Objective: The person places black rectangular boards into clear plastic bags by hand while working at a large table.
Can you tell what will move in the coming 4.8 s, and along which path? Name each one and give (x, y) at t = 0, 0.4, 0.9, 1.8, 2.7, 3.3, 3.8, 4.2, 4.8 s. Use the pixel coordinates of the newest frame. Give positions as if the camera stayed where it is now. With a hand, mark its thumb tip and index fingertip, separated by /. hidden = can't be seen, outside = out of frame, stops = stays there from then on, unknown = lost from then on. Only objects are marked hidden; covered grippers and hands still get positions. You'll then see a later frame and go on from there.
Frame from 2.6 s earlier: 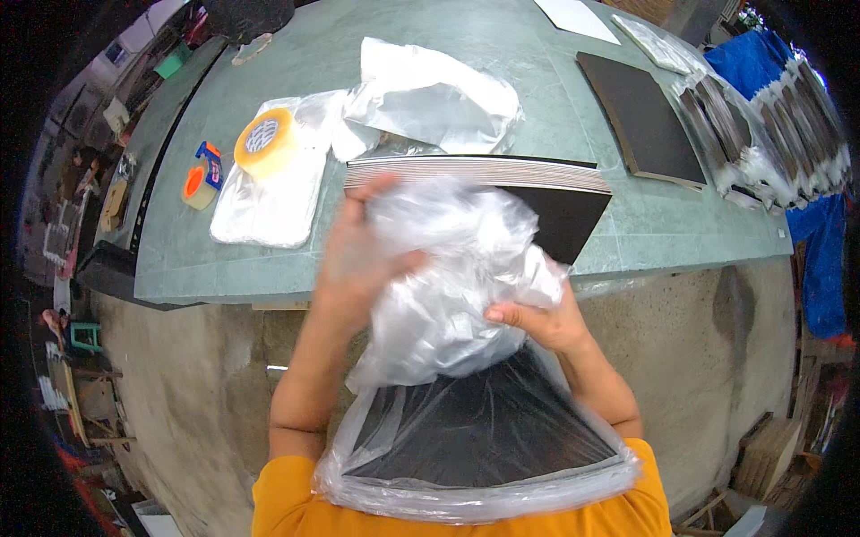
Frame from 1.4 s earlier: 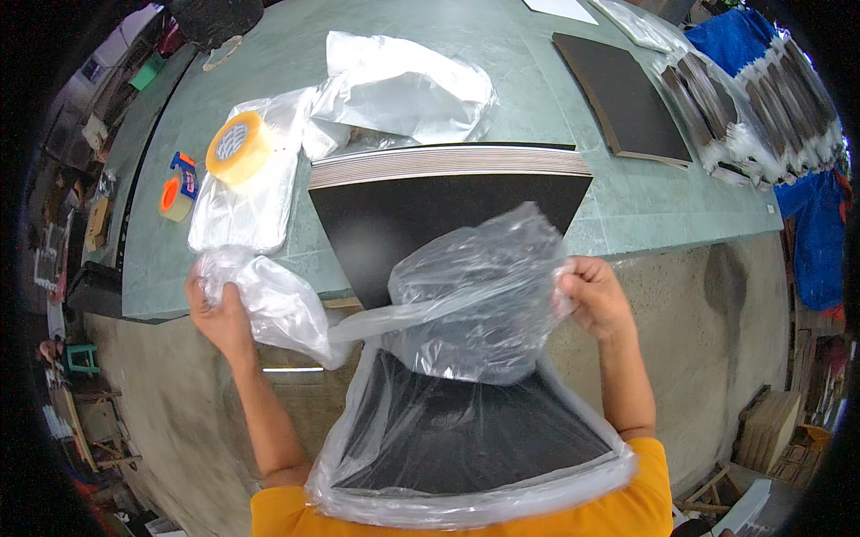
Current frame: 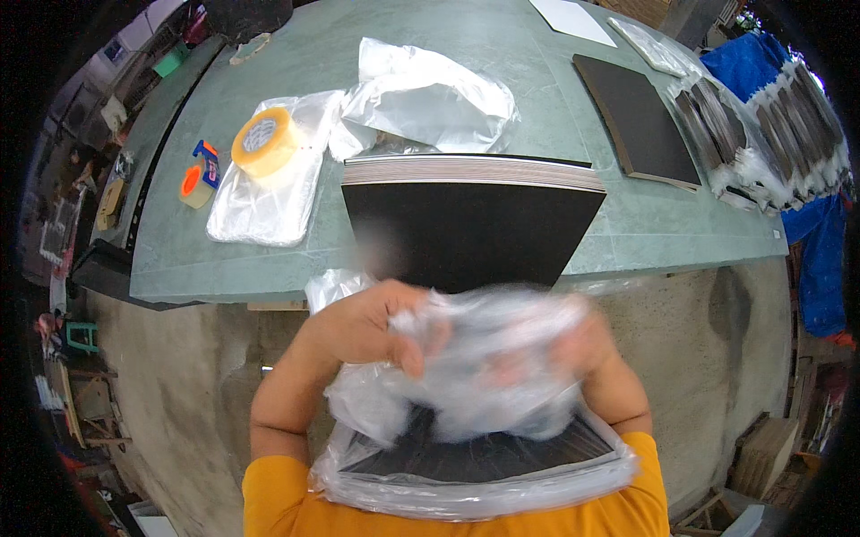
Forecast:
bunch of clear plastic bags: (360, 383) (325, 301) (312, 312) (296, 375) (324, 346) (457, 321) (459, 383) (327, 323) (303, 309)
clear plastic bag: (497, 356) (470, 316) (490, 277) (472, 356) (472, 424) (482, 455) stops
clear plastic bag: hidden hidden hidden hidden hidden hidden hidden (472, 322) (435, 291)
black board with white back: (468, 239) (468, 239) (468, 239) (473, 361) (472, 425) (482, 455) stops
left hand: (425, 346)/(438, 339) (380, 351)/(382, 341) (363, 337)/(362, 328) (350, 339)/(361, 328) (452, 355)/(447, 349) (458, 303)/(441, 214) (489, 341)/(493, 285) (315, 265)/(313, 251) (280, 232)/(267, 227)
right hand: (529, 391)/(502, 398) (552, 330)/(553, 323) (591, 244)/(598, 228) (566, 329)/(558, 325) (481, 372)/(476, 351) (485, 364)/(466, 320) (500, 333)/(498, 331) (553, 317)/(548, 321) (535, 316)/(529, 326)

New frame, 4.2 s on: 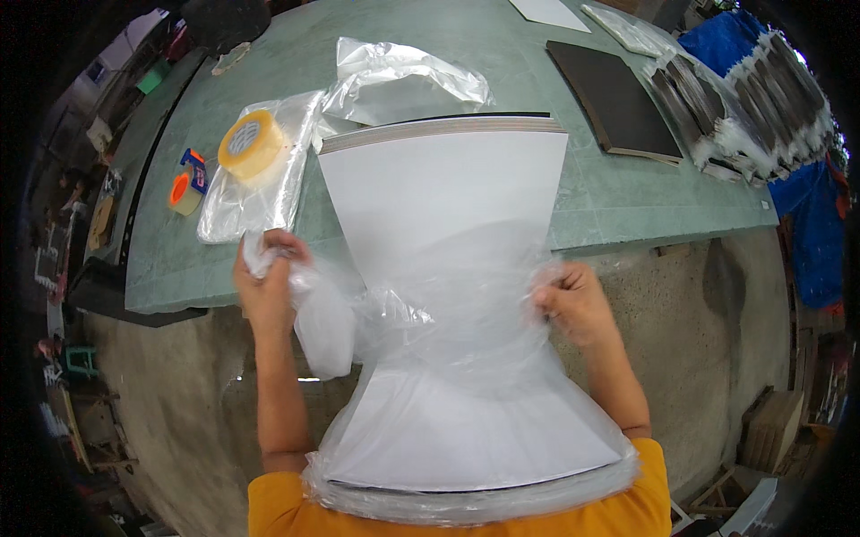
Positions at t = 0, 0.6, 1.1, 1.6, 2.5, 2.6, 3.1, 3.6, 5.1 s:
bunch of clear plastic bags: (316, 309) (291, 297) (388, 343) (327, 374) (313, 313) (303, 305) (346, 377) (343, 367) (443, 329)
clear plastic bag: (457, 295) (416, 264) (477, 274) (430, 333) (437, 207) (429, 218) (464, 281) (469, 381) (456, 387)
black board with white back: (446, 208) (446, 208) (446, 208) (446, 208) (430, 234) (426, 244) (464, 281) (469, 381) (456, 387)
left hand: (301, 252)/(298, 239) (266, 222)/(254, 220) (442, 288)/(443, 284) (378, 366)/(406, 348) (304, 225)/(319, 169) (303, 248)/(310, 190) (368, 328)/(371, 328) (375, 331)/(362, 326) (462, 306)/(469, 245)
right hand: (539, 285)/(534, 290) (519, 283)/(515, 295) (491, 271)/(481, 261) (480, 364)/(488, 356) (607, 210)/(584, 164) (611, 233)/(599, 197) (528, 313)/(526, 311) (535, 313)/(532, 310) (467, 286)/(479, 294)

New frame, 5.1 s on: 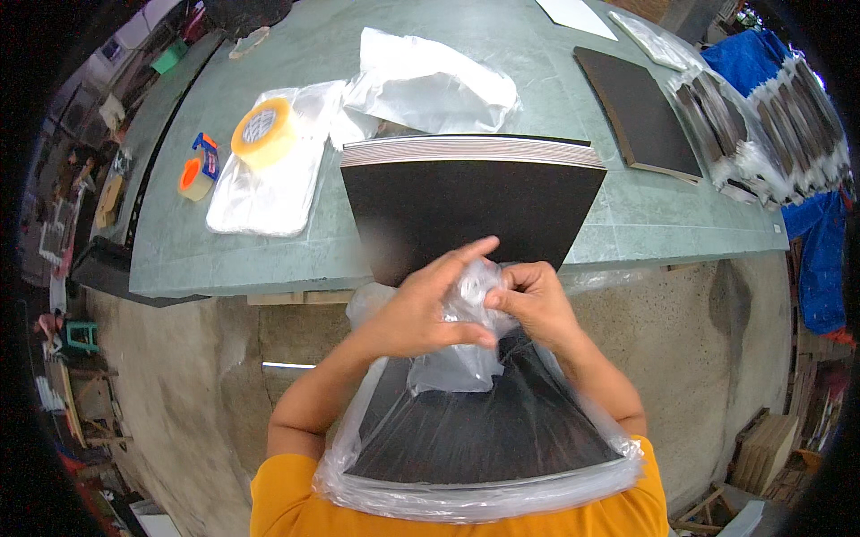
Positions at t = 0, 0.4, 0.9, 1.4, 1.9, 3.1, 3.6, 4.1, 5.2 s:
bunch of clear plastic bags: (457, 342) (355, 283) (348, 276) (376, 321) (312, 306) (338, 301) (317, 300) (314, 330) (317, 288)
clear plastic bag: hidden (486, 273) (387, 275) (455, 280) (489, 260) (416, 239) (471, 264) (505, 366) (502, 359)
black board with white back: (468, 215) (468, 215) (468, 215) (468, 215) (468, 215) (468, 215) (453, 275) (490, 366) (494, 365)
left hand: (478, 321)/(489, 259) (328, 249)/(325, 234) (316, 231)/(316, 238) (376, 266)/(369, 261) (480, 327)/(478, 297) (307, 215)/(297, 191) (321, 271)/(326, 220) (333, 368)/(371, 323) (315, 261)/(300, 228)
right hand: (485, 300)/(496, 309) (559, 276)/(549, 279) (566, 288)/(560, 312) (526, 272)/(524, 293) (511, 312)/(504, 266) (586, 247)/(575, 206) (640, 266)/(639, 225) (624, 309)/(618, 280) (660, 325)/(665, 312)

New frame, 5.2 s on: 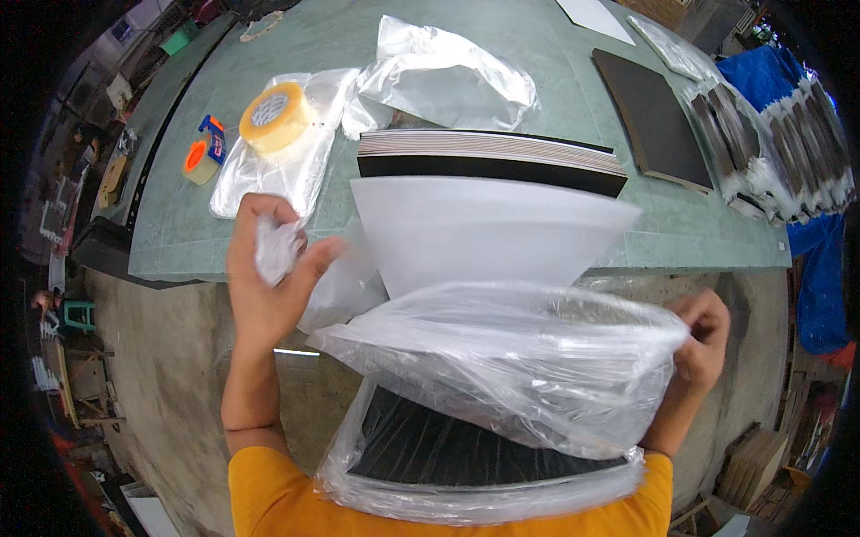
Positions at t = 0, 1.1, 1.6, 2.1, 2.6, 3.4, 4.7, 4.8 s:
bunch of clear plastic bags: (329, 282) (350, 305) (355, 326) (436, 260) (478, 274) (433, 292) (358, 298) (317, 287)
clear plastic bag: (511, 362) (482, 370) (480, 417) (492, 417) stops
black board with white back: (504, 369) (481, 370) (480, 417) (492, 417) stops
left hand: (328, 253)/(314, 218) (389, 358)/(402, 332) (461, 327)/(449, 320) (426, 252)/(416, 169) (475, 269)/(465, 249) (437, 267)/(434, 247) (330, 238)/(334, 218) (276, 244)/(277, 204)
right hand: (670, 341)/(675, 328) (585, 334)/(563, 333) (476, 359)/(477, 339) (501, 341)/(490, 300) (555, 261)/(556, 248) (530, 338)/(540, 292) (580, 263)/(574, 265) (593, 263)/(589, 266)

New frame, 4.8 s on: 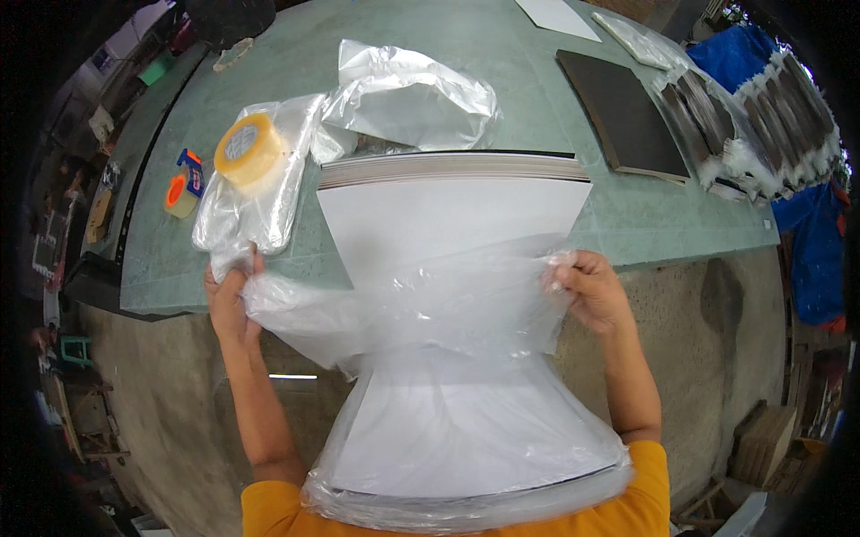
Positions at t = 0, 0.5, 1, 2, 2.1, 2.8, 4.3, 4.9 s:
bunch of clear plastic bags: (296, 311) (309, 315) (298, 305) (331, 305) (317, 305) (319, 316) (430, 286) (427, 270)
clear plastic bag: (457, 302) (407, 266) (479, 310) (475, 311) (464, 315) (448, 254) (460, 423) (460, 423)
black board with white back: (450, 228) (450, 228) (450, 228) (450, 228) (450, 228) (446, 282) (460, 423) (460, 423)
left hand: (254, 273)/(252, 235) (269, 240)/(246, 235) (444, 304)/(444, 285) (388, 368)/(385, 363) (377, 354)/(374, 350) (296, 264)/(313, 205) (435, 270)/(422, 212) (409, 252)/(389, 206)
right hand: (560, 267)/(558, 270) (532, 279)/(534, 299) (498, 296)/(488, 289) (561, 322)/(556, 306) (562, 340)/(555, 325) (619, 266)/(612, 222) (444, 329)/(439, 299) (482, 301)/(477, 295)

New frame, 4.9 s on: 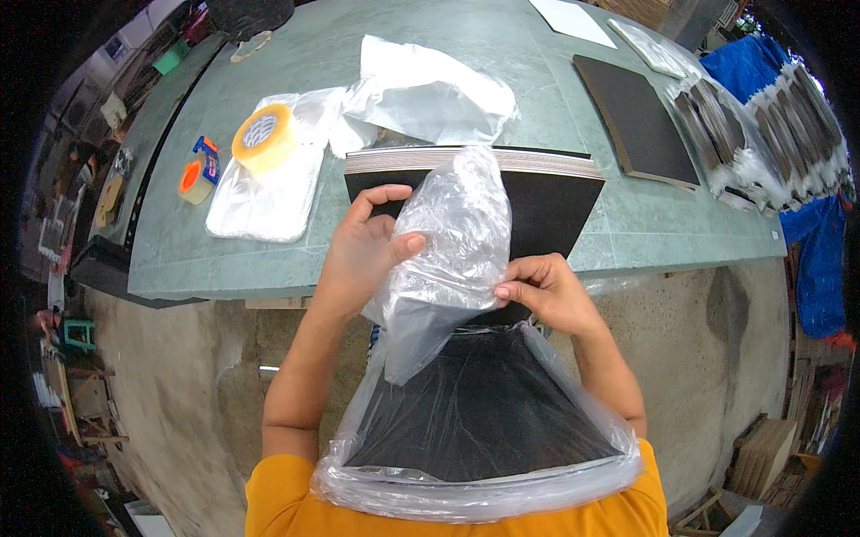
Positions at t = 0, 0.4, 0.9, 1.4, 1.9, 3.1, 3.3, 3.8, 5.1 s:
bunch of clear plastic bags: (443, 262) (449, 274) (443, 288) (306, 295) (359, 285) (327, 315) (374, 384) (320, 313) (353, 370)
clear plastic bag: hidden hidden hidden (527, 276) (499, 278) (493, 303) (474, 350) (469, 319) (489, 348)
black board with white back: (535, 222) (535, 222) (535, 222) (535, 222) (535, 222) (535, 222) (535, 222) (535, 222) (489, 348)
left hand: (428, 243)/(408, 198) (411, 294)/(416, 276) (435, 314)/(438, 287) (254, 274)/(256, 269) (312, 259)/(313, 249) (461, 295)/(465, 300) (433, 369)/(448, 357) (391, 360)/(385, 349) (384, 343)/(387, 338)
right hand: (496, 295)/(491, 289) (549, 257)/(538, 265) (482, 311)/(463, 290) (584, 275)/(577, 275) (557, 271)/(555, 276) (523, 275)/(508, 312) (526, 387)/(507, 395) (575, 319)/(568, 308) (536, 335)/(532, 335)

